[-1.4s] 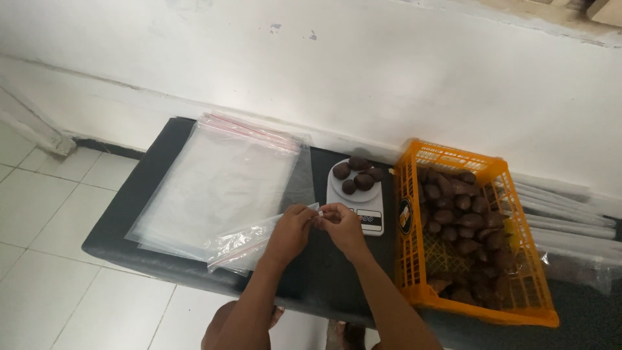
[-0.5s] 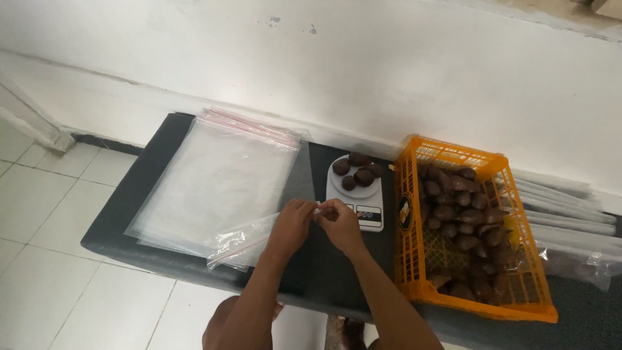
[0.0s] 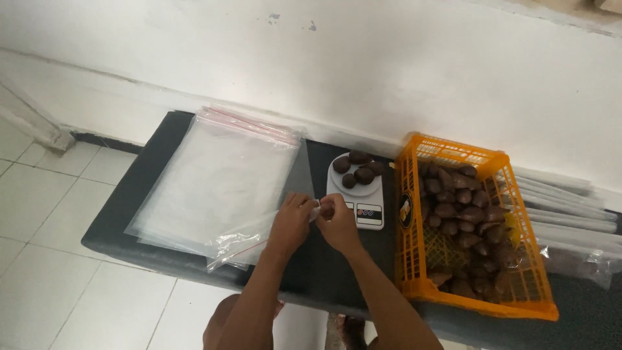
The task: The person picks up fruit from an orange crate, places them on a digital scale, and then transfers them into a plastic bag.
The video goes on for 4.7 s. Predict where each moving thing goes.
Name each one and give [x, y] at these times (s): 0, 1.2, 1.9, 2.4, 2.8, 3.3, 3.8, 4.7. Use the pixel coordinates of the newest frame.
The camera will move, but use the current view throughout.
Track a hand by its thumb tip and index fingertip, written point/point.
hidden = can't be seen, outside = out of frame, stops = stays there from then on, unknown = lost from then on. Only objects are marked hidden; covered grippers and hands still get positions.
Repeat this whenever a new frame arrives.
left hand: [312, 212]/[317, 208] [310, 210]/[316, 212] [309, 213]/[316, 211] [307, 213]/[314, 210] [305, 213]/[314, 207] [277, 227]/[279, 220] [237, 240]/[231, 239] [208, 248]/[201, 246]
right hand: [313, 213]/[321, 203] [314, 207]/[319, 207] [319, 210]/[319, 208] [318, 209]/[314, 206] [320, 210]/[320, 208] [329, 209]/[330, 216] [343, 209]/[340, 213] [327, 208]/[328, 202]

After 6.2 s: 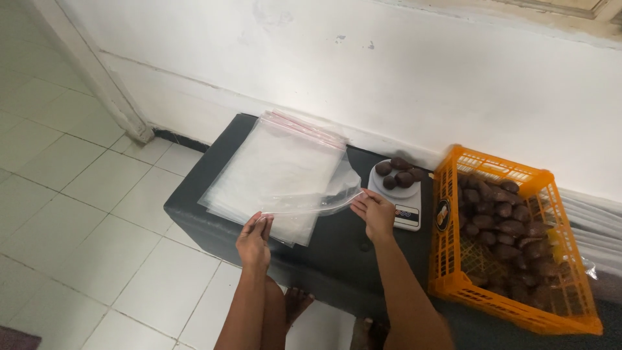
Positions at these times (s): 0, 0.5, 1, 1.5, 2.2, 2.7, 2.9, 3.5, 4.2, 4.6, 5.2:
left hand: [264, 221]/[260, 215] [264, 218]/[267, 216] [268, 214]/[267, 211] [270, 224]/[267, 220] [271, 218]/[269, 214] [269, 224]/[267, 220] [272, 227]/[269, 224] [264, 221]/[260, 219] [276, 215]/[276, 210] [276, 216]/[282, 220] [278, 215]/[273, 212]

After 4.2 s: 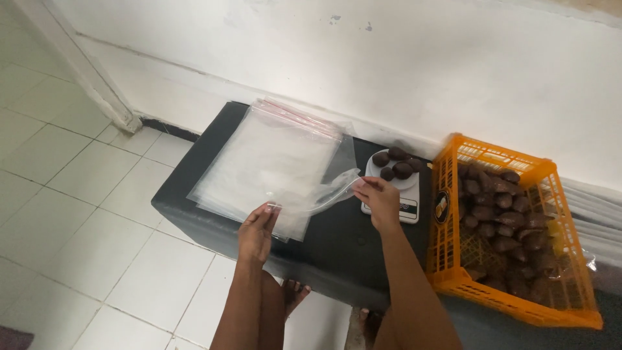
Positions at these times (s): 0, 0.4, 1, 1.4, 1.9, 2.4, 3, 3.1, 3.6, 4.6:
clear plastic zip bag: [314, 192] [311, 194] [314, 191] [316, 188] [320, 187] [324, 191] [322, 189] [322, 189] [344, 183] [333, 191]
left hand: [269, 209]/[269, 203] [269, 210]/[275, 214] [271, 209]/[266, 206] [259, 206]/[256, 203] [264, 208]/[259, 205] [271, 206]/[270, 213] [273, 206]/[267, 206] [267, 205]/[266, 206] [288, 210]/[288, 204] [281, 207]/[279, 216]
right hand: [359, 183]/[362, 176] [360, 188]/[358, 188] [366, 196]/[363, 186] [377, 182]/[373, 174] [374, 188]/[375, 176] [377, 184]/[379, 175] [370, 187]/[373, 179] [374, 193]/[372, 188] [400, 190]/[402, 176] [380, 184]/[375, 180]

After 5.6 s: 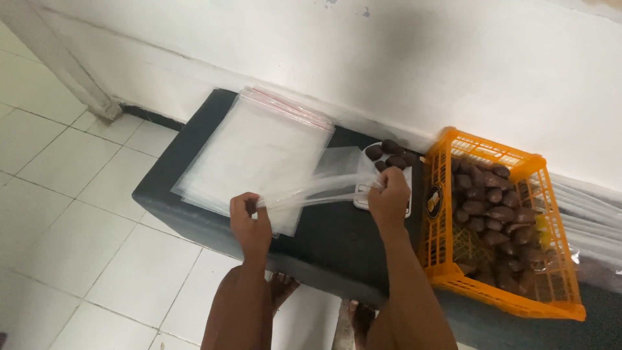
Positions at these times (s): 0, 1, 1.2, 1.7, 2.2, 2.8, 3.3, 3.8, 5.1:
clear plastic zip bag: [322, 184] [319, 184] [321, 188] [321, 192] [332, 182] [328, 172] [314, 164] [311, 158] [319, 166]
left hand: [259, 202]/[256, 199] [259, 203]/[258, 197] [266, 204]/[263, 208] [261, 204]/[259, 207] [265, 196]/[263, 187] [265, 173]/[260, 179] [253, 155]/[250, 163] [247, 162]/[247, 150] [267, 168]/[265, 173]
right hand: [383, 187]/[382, 183] [374, 177]/[378, 169] [369, 175]/[368, 171] [384, 183]/[385, 186] [400, 188]/[398, 175] [384, 171]/[389, 159] [380, 162]/[383, 170] [371, 169]/[368, 160] [372, 164]/[365, 163]

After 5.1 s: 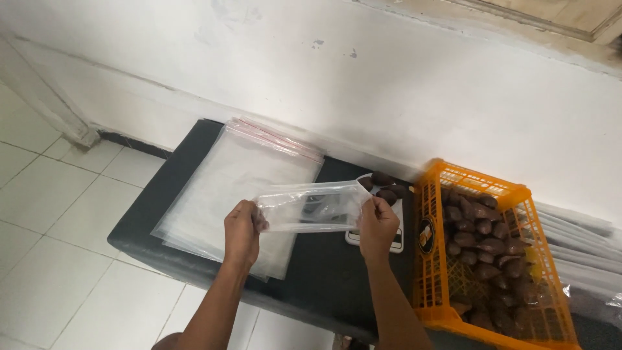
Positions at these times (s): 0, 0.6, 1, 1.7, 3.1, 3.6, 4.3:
clear plastic zip bag: [313, 205] [308, 203] [307, 197] [312, 217] [297, 204] [310, 196] [310, 217]
left hand: [258, 209]/[257, 215] [242, 206]/[243, 197] [241, 205]/[240, 186] [249, 209]/[248, 209] [228, 206]/[219, 201] [244, 205]/[241, 195] [244, 205]/[249, 205]
right hand: [366, 200]/[359, 199] [370, 212]/[370, 202] [369, 211]/[371, 193] [376, 196]/[378, 206] [350, 221]/[364, 192] [375, 209]/[378, 196] [377, 200]/[377, 212]

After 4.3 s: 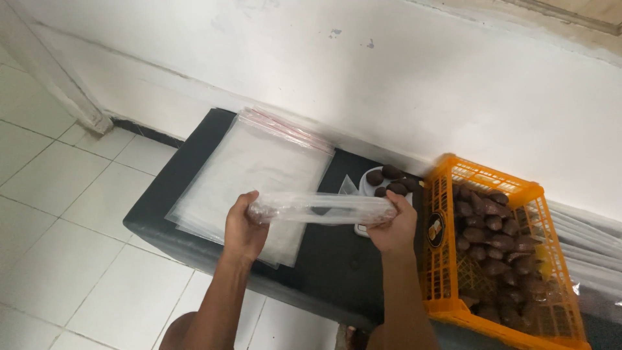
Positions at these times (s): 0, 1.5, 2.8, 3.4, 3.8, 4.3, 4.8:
clear plastic zip bag: [322, 207] [321, 193] [318, 196] [326, 198] [336, 208] [347, 230] [359, 241]
left hand: [258, 193]/[262, 193] [260, 196]/[248, 193] [249, 202]/[247, 189] [264, 197]/[254, 187] [279, 214]/[276, 192] [353, 246]/[354, 237] [357, 256]/[357, 253]
right hand: [389, 193]/[388, 205] [386, 204]/[396, 182] [387, 210]/[388, 189] [398, 207]/[392, 193] [392, 214]/[390, 196] [396, 223]/[390, 212] [416, 236]/[413, 223]

